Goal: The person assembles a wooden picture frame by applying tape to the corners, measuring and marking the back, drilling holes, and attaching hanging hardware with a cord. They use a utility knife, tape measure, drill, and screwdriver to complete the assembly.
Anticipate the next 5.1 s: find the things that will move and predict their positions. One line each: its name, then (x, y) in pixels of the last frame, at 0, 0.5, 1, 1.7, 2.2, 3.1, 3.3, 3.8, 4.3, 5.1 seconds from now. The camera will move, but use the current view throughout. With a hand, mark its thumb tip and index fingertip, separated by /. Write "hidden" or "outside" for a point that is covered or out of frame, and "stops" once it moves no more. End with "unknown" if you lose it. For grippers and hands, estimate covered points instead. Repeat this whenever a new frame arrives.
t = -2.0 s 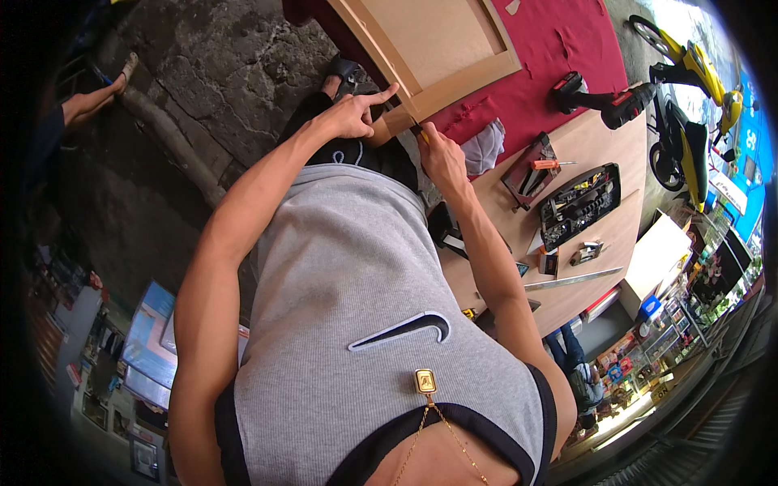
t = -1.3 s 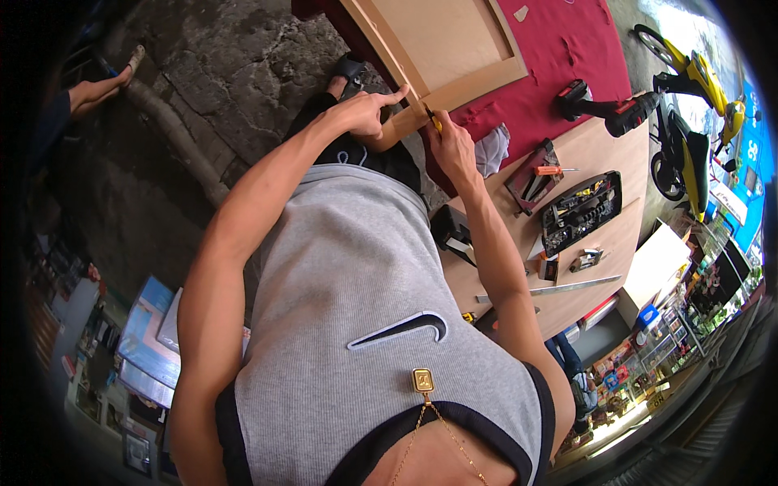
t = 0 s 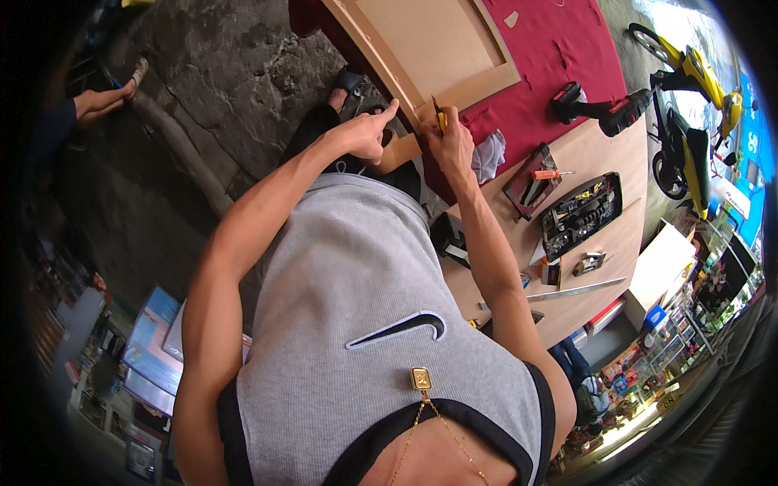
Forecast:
brown tape roll: (391, 154) (409, 27) stops
yellow utility knife: (440, 118) (518, 80) (518, 80) (524, 98) (530, 91) (529, 126) (529, 126) (529, 126) (529, 126) (530, 92)
left hand: (372, 154)/(394, 99) (448, 56)/(465, 32) (466, 83)/(463, 80) (473, 88)/(466, 82) (468, 86)/(462, 79) (473, 91)/(466, 83) (474, 94)/(468, 84) (473, 98)/(469, 83) (470, 103)/(472, 84) (463, 101)/(465, 84)
right hand: (426, 123)/(442, 112) (513, 85)/(518, 76) (511, 86)/(514, 78) (516, 102)/(518, 94) (522, 96)/(536, 88) (500, 62)/(507, 48) (507, 68)/(512, 56) (508, 76)/(512, 65) (507, 66)/(512, 55) (519, 89)/(523, 105)

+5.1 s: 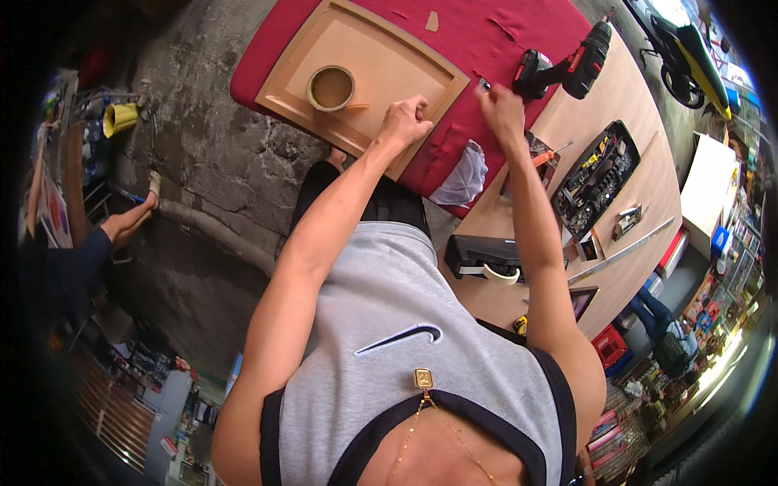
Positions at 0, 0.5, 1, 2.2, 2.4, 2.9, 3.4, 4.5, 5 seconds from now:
yellow utility knife: (486, 86) (496, 112) stops
white cloth: (462, 177) (445, 156) (424, 153) (403, 183) (401, 190) (415, 139) (436, 130) (408, 151) (422, 164)
left hand: (429, 124)/(425, 106) (419, 100)/(414, 94) (421, 100)/(416, 95) (421, 95)/(417, 93) stops
right hand: (475, 88)/(488, 100) (447, 140)/(454, 127) (419, 134)/(424, 131) (398, 162)/(402, 162) (391, 173)/(393, 171) (408, 141)/(412, 141) (435, 102)/(440, 104) (405, 140)/(408, 138) (414, 150)/(413, 139)

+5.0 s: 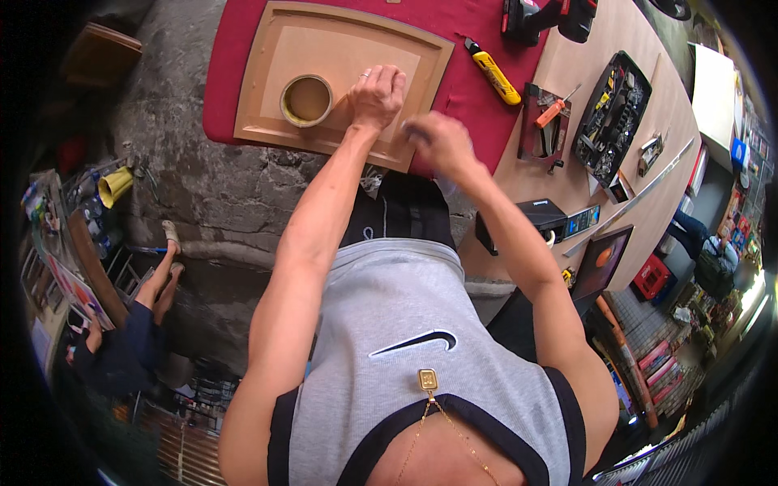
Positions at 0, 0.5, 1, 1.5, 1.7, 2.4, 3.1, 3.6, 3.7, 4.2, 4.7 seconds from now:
white cloth: (428, 148) (444, 36) (337, 5) (329, 31) (443, 81) (449, 103) (434, 139) (422, 151) (420, 147) (417, 143) (418, 150)
left hand: (400, 76)/(396, 73) (407, 94)/(404, 86) (412, 104)/(413, 93) (419, 122)/(418, 117) (332, 67)/(325, 55) (287, 15)/(283, 4) (282, 20)/outside (254, 118)/(248, 84) (255, 123)/(249, 87) (263, 125)/(249, 76) (290, 131)/(282, 123)
right hand: (415, 135)/(411, 124) (399, 45)/(390, 38) (308, 26)/(294, 21) (319, 12)/(316, 2) (437, 31)/(441, 24) (441, 59)/(463, 58) (425, 101)/(454, 81) (402, 159)/(435, 130) (401, 158)/(437, 127) (393, 155)/(437, 115) (356, 146)/(366, 134)

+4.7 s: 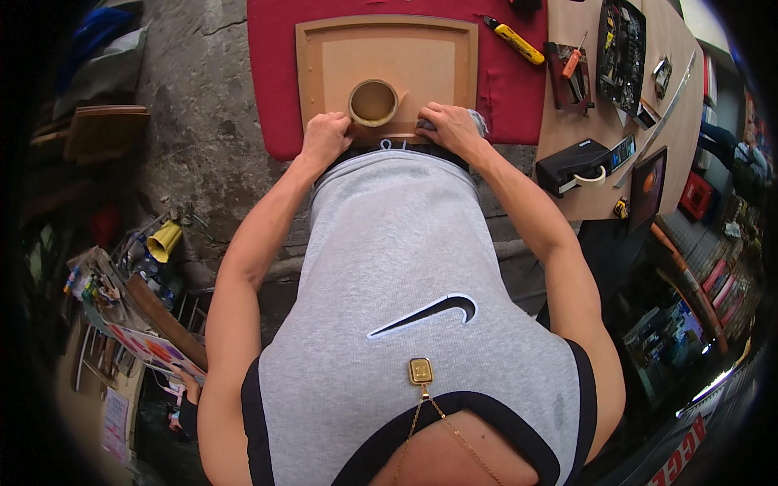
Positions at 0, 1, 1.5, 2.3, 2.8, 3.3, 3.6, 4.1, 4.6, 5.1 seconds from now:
wooden picture frame: (387, 78) (387, 75) (391, 76) (379, 66) (393, 77) outside outside outside (278, 27) (241, 60)
brown tape roll: (373, 103) (373, 103) (398, 88) (544, 99) stops
white cloth: (474, 123) (505, 108) stops
left hand: (353, 134)/(344, 129) (357, 127)/(336, 120) (412, 97)/(385, 65) (334, 104)/(302, 101) (298, 130)/(275, 133) outside outside outside outside outside
right hand: (419, 132)/(424, 120) (461, 93)/(473, 82) (441, 123)/(448, 107) (500, 126)/(508, 117) (472, 136)/(483, 115) outside outside outside outside/(388, 5) (333, 38)/(328, 38)

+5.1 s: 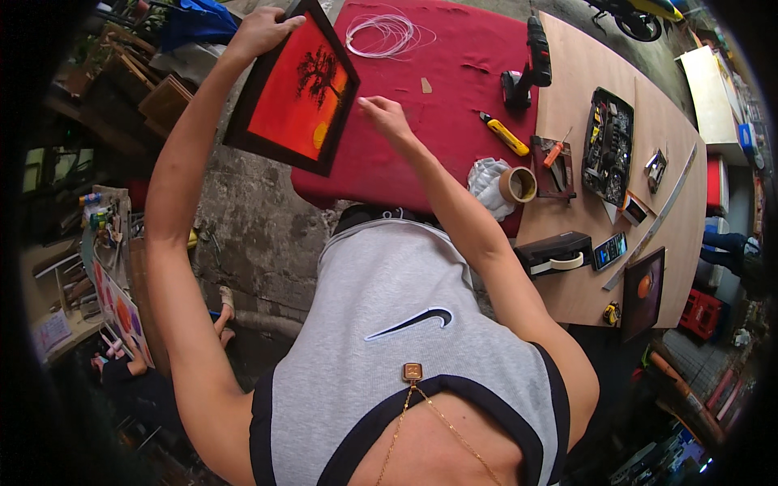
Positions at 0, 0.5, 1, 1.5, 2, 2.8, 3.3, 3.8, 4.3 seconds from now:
wooden picture frame: (298, 91) (396, 133) (387, 141) (378, 142) (387, 142) stops
orange-handled screwdriver: (554, 153) (554, 153) (554, 153) (554, 153) (561, 148) (617, 307) (615, 307) (457, 215) (454, 205)
yellow and black tape measure: (611, 313) (611, 313) (611, 313) (611, 313) (611, 313) (610, 306) (607, 289) (345, 174) (304, 183)
left hand: (304, 19)/(278, 26) (389, 79)/(372, 83) (311, 155)/(306, 148) (308, 159)/(302, 148) (378, 167)/(367, 144) (440, 184)/(442, 158) (493, 242)/(504, 198) (350, 186)/(353, 171) (306, 197)/(314, 182)
right hand: (359, 101)/(358, 104) (425, 159)/(428, 151) (435, 173)/(447, 163) (460, 167)/(464, 160) (558, 147)/(562, 147) (602, 296)/(612, 307) (615, 289)/(615, 285) (437, 221)/(449, 216) (441, 211)/(453, 210)

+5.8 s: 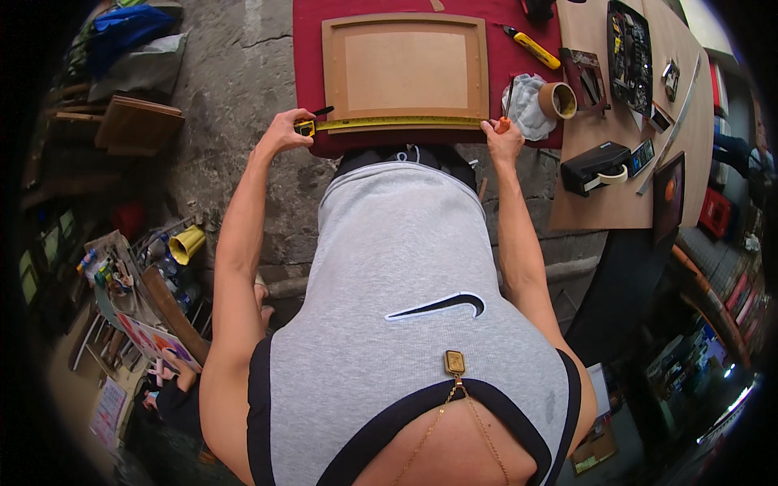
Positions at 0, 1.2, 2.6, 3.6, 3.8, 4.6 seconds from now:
orange-handled screwdriver: (503, 123) (499, 121) (464, 147) (514, 108) (502, 44) (491, 26)
yellow and black tape measure: (305, 128) (392, 116) (394, 116) (399, 104) (391, 38) (393, 9)
left hand: (309, 140)/(311, 117) (407, 119)/(403, 112) (406, 118)/(406, 112) (412, 102)/(410, 105) (400, 45)/(400, 46) (402, 21)/(400, 15)
right hand: (485, 122)/(494, 126) (481, 121)/(490, 126) (469, 162)/(468, 152) (498, 114)/(513, 114) (489, 48)/(497, 45) (480, 29)/(490, 32)

